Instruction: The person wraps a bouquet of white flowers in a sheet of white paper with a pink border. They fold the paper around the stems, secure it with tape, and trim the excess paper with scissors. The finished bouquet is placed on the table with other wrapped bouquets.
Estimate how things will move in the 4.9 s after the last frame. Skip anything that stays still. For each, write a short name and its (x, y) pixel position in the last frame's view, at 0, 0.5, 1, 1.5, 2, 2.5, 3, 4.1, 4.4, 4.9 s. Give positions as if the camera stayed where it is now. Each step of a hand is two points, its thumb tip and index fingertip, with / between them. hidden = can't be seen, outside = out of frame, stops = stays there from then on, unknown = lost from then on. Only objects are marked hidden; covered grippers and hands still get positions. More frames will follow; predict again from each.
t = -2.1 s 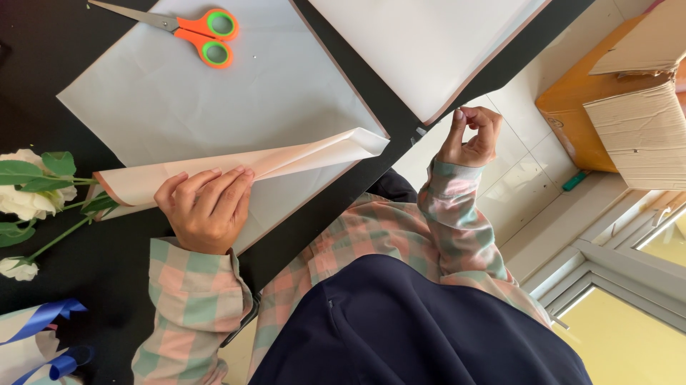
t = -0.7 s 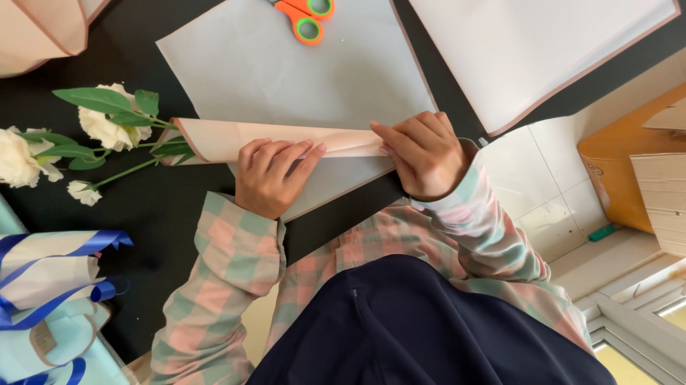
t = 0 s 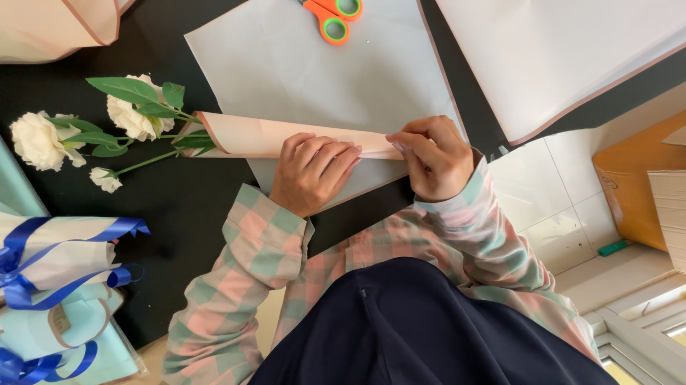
left hand: (354, 155)/(355, 150) (358, 155)/(358, 150) (354, 152)/(357, 153) (355, 152)/(354, 154) (354, 149)/(356, 154) (353, 151)/(358, 154) (351, 151)/(360, 148) (350, 156)/(350, 149) (342, 155)/(341, 151) (340, 149)/(340, 152)
right hand: (402, 135)/(394, 142) (386, 149)/(391, 153) (385, 145)/(390, 151) (388, 140)/(393, 149) (382, 132)/(394, 154) (379, 152)/(389, 155) (378, 150)/(387, 151) (377, 146)/(387, 149) (381, 147)/(391, 151) (386, 141)/(393, 153)

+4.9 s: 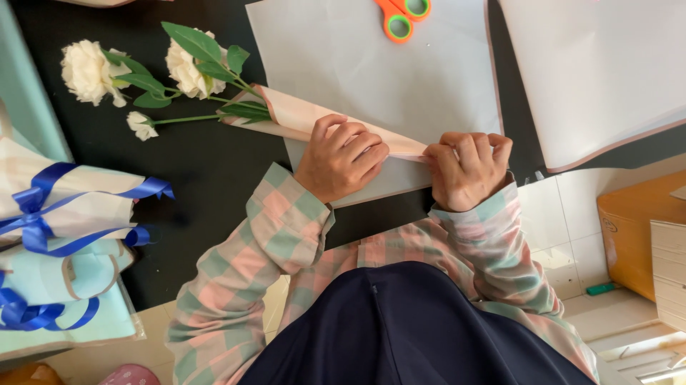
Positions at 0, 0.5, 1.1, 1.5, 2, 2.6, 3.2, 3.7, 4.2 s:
pale wrapping paper with pink border: (359, 133) (359, 132) (358, 129) (360, 126) (362, 126) (367, 126) (369, 124) (366, 124) (344, 118)
left hand: (384, 146)/(383, 149) (370, 147)/(365, 143) (346, 144)/(343, 127) (343, 132)/(336, 135) (345, 130)/(338, 135) (342, 132)/(338, 135) (344, 135)/(338, 133) (344, 136)/(339, 129) (177, 117)/(156, 133)
right hand: (433, 146)/(436, 159) (447, 142)/(447, 157) (444, 140)/(445, 152) (448, 130)/(448, 141) (409, 130)/(408, 138) (427, 144)/(442, 126) (450, 132)/(447, 137) (413, 151)/(426, 116) (412, 137)/(411, 121)

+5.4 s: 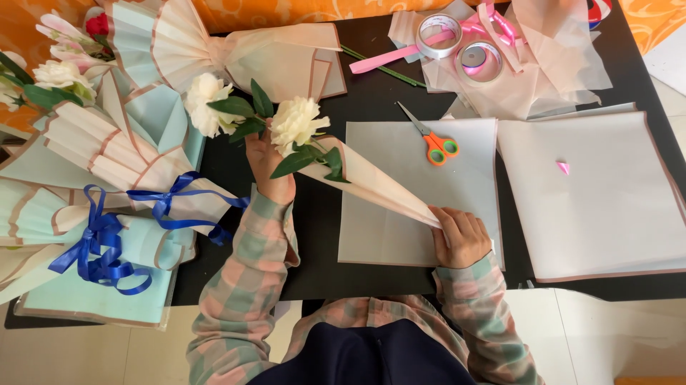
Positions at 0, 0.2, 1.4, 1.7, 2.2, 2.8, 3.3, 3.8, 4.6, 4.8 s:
white flower stem with leaves: (281, 130) (289, 118) (287, 56) (283, 48) (285, 51) (282, 54) (306, 54) (323, 57) (317, 71) (300, 97)
pale wrapping paper with pink border: (375, 184) (374, 178) (352, 150) (353, 152) (344, 150) (338, 146) (349, 147) (357, 151) (367, 158) (365, 165)
left hand: (268, 120)/(259, 107) (274, 112)/(267, 101) (313, 131)/(345, 110) (299, 114)/(328, 96) (276, 107)/(320, 80) (272, 82)/(296, 50) (270, 83)/(319, 56) (287, 79)/(333, 53) (300, 85)/(321, 63) (290, 106)/(304, 92)
right hand: (434, 220)/(433, 209) (429, 215)/(428, 203) (388, 213)/(401, 193) (398, 233)/(400, 204) (392, 228)/(389, 209) (397, 226)/(392, 212) (396, 231)/(396, 210) (393, 237)/(386, 219) (406, 229)/(401, 211) (425, 223)/(417, 210)

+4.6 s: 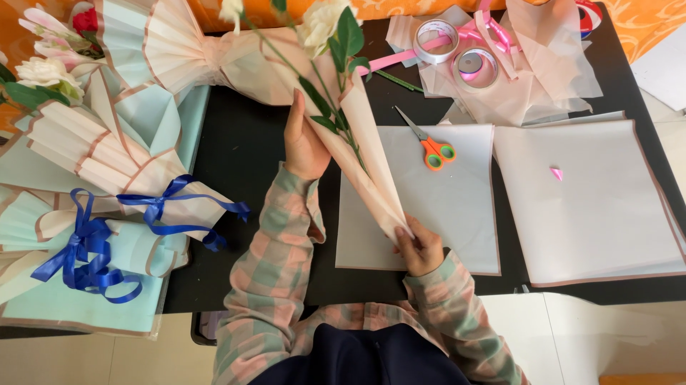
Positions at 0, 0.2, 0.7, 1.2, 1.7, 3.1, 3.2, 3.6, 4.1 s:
white flower stem with leaves: (313, 70) (295, 96) (294, 147) (308, 148) stops
pale wrapping paper with pink border: (362, 158) (359, 166) (372, 191) (386, 196) (378, 194) (380, 187) (379, 186) (380, 181) (380, 179)
left hand: (296, 84)/(317, 62) (285, 105)/(298, 91) (322, 175)/(265, 162) (393, 233)/(389, 189) (339, 214)/(344, 207) (342, 209)/(342, 188) (340, 206)/(339, 190) (345, 217)/(346, 207) (339, 206)/(339, 208)
right hand: (400, 230)/(395, 212) (418, 224)/(411, 211) (440, 221)/(433, 208) (437, 241)/(450, 203) (446, 248)/(443, 232) (394, 263)/(402, 228) (392, 264)/(399, 232) (404, 241)/(400, 238) (410, 233)/(407, 226)

